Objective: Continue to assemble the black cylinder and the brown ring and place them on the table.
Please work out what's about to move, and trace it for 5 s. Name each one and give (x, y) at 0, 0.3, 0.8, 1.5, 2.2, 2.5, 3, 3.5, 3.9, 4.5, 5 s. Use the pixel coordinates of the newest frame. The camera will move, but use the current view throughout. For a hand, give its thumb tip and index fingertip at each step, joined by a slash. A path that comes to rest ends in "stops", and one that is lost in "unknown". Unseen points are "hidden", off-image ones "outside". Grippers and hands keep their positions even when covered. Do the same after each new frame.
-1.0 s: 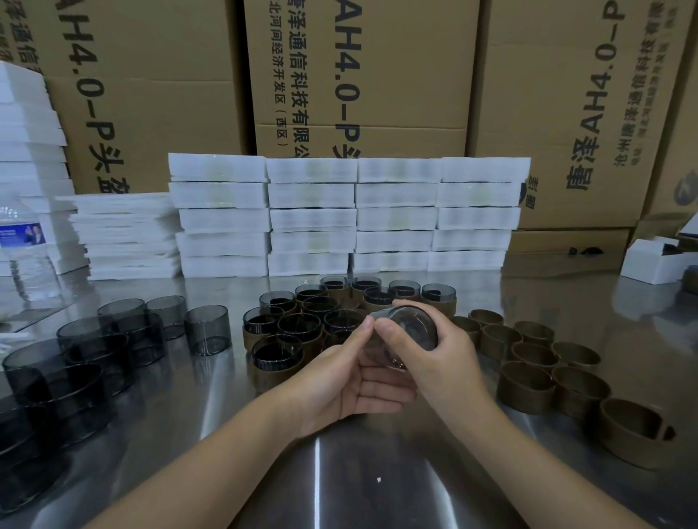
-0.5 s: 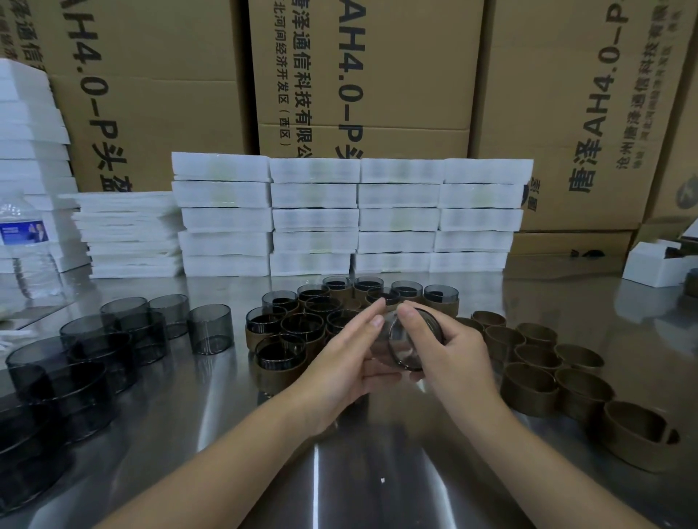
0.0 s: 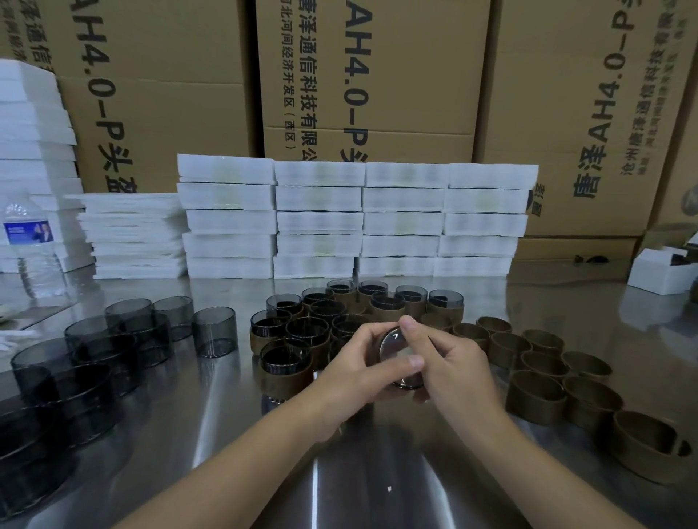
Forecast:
smoky black glass cylinder: (401, 354) (398, 354) (404, 359) (396, 358) (390, 350) (407, 363) (394, 339) (386, 334) (398, 334) (373, 322) (377, 324)
brown ring sleeve: hidden hidden hidden hidden hidden (434, 330) (439, 313) (421, 324) (410, 322) (395, 321) (391, 321)
left hand: (423, 364)/(409, 332) (425, 377)/(412, 328) (412, 352)/(415, 331) (402, 333)/(413, 335) (393, 322)/(406, 313) (410, 333)/(429, 329) (387, 310)/(409, 313) (404, 299)/(401, 305) (408, 330)/(404, 308) (397, 333)/(377, 290) (392, 332)/(381, 292)
right hand: (408, 320)/(382, 334) (415, 316)/(384, 331) (440, 308)/(404, 333) (403, 357)/(424, 307) (420, 342)/(430, 356) (432, 303)/(434, 341) (441, 293)/(429, 318) (408, 337)/(437, 310) (403, 351)/(406, 278) (413, 323)/(403, 291) (409, 321)/(402, 299)

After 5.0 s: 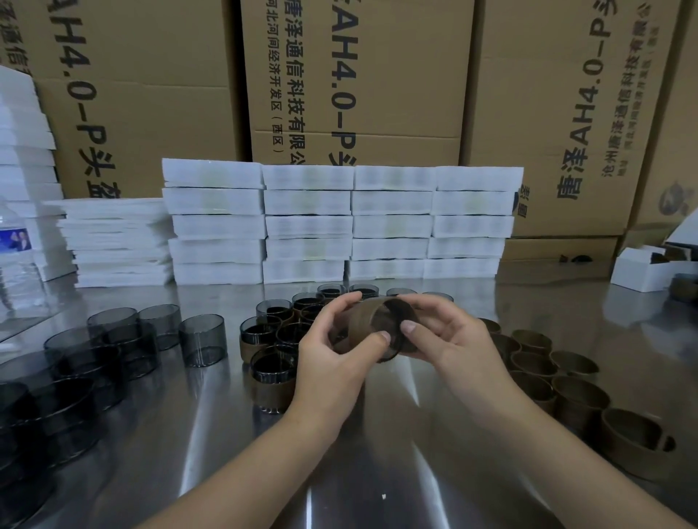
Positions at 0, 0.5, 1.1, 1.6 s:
smoky black glass cylinder: (369, 329) (395, 330) stops
brown ring sleeve: (383, 326) (397, 330) (397, 335) (395, 336)
left hand: (384, 338)/(372, 297) (398, 309)/(405, 309) (371, 306)/(403, 314) (368, 306)/(402, 316)
right hand: (401, 325)/(393, 303) (421, 297)/(370, 315) (419, 298)/(378, 318) (418, 299)/(376, 322)

